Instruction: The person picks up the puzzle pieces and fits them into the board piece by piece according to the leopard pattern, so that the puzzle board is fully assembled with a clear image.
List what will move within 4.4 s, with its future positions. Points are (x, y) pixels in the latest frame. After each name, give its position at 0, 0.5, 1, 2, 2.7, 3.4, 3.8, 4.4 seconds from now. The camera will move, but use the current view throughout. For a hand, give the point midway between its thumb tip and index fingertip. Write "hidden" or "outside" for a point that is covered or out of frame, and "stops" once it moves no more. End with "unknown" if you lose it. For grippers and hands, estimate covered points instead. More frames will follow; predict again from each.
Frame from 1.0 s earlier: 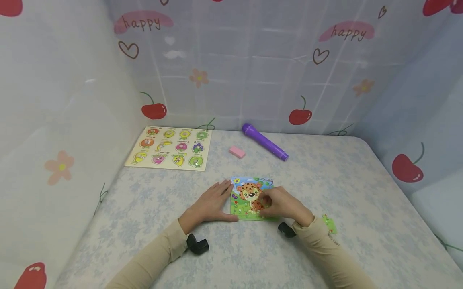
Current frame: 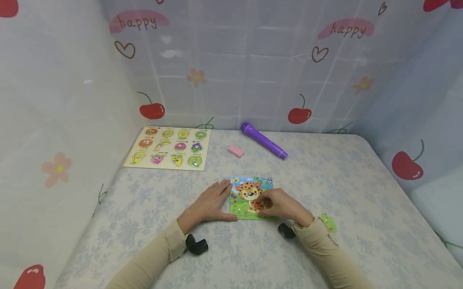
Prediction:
green puzzle piece: (328, 222) hidden hidden (327, 222) (328, 224) (327, 219) (322, 216) (302, 207)
right hand: (259, 210) (268, 210) (290, 211) (322, 222) (328, 227) (328, 221) (323, 218) (303, 206)

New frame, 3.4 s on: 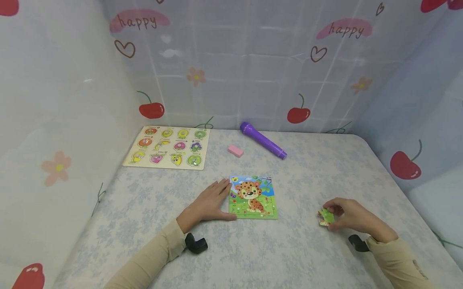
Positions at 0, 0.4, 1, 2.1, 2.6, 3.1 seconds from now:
green puzzle piece: (326, 218) (321, 215) (301, 205) (268, 207) (267, 206) hidden
right hand: (327, 220) (322, 217) (302, 205) (269, 206) (268, 207) unknown

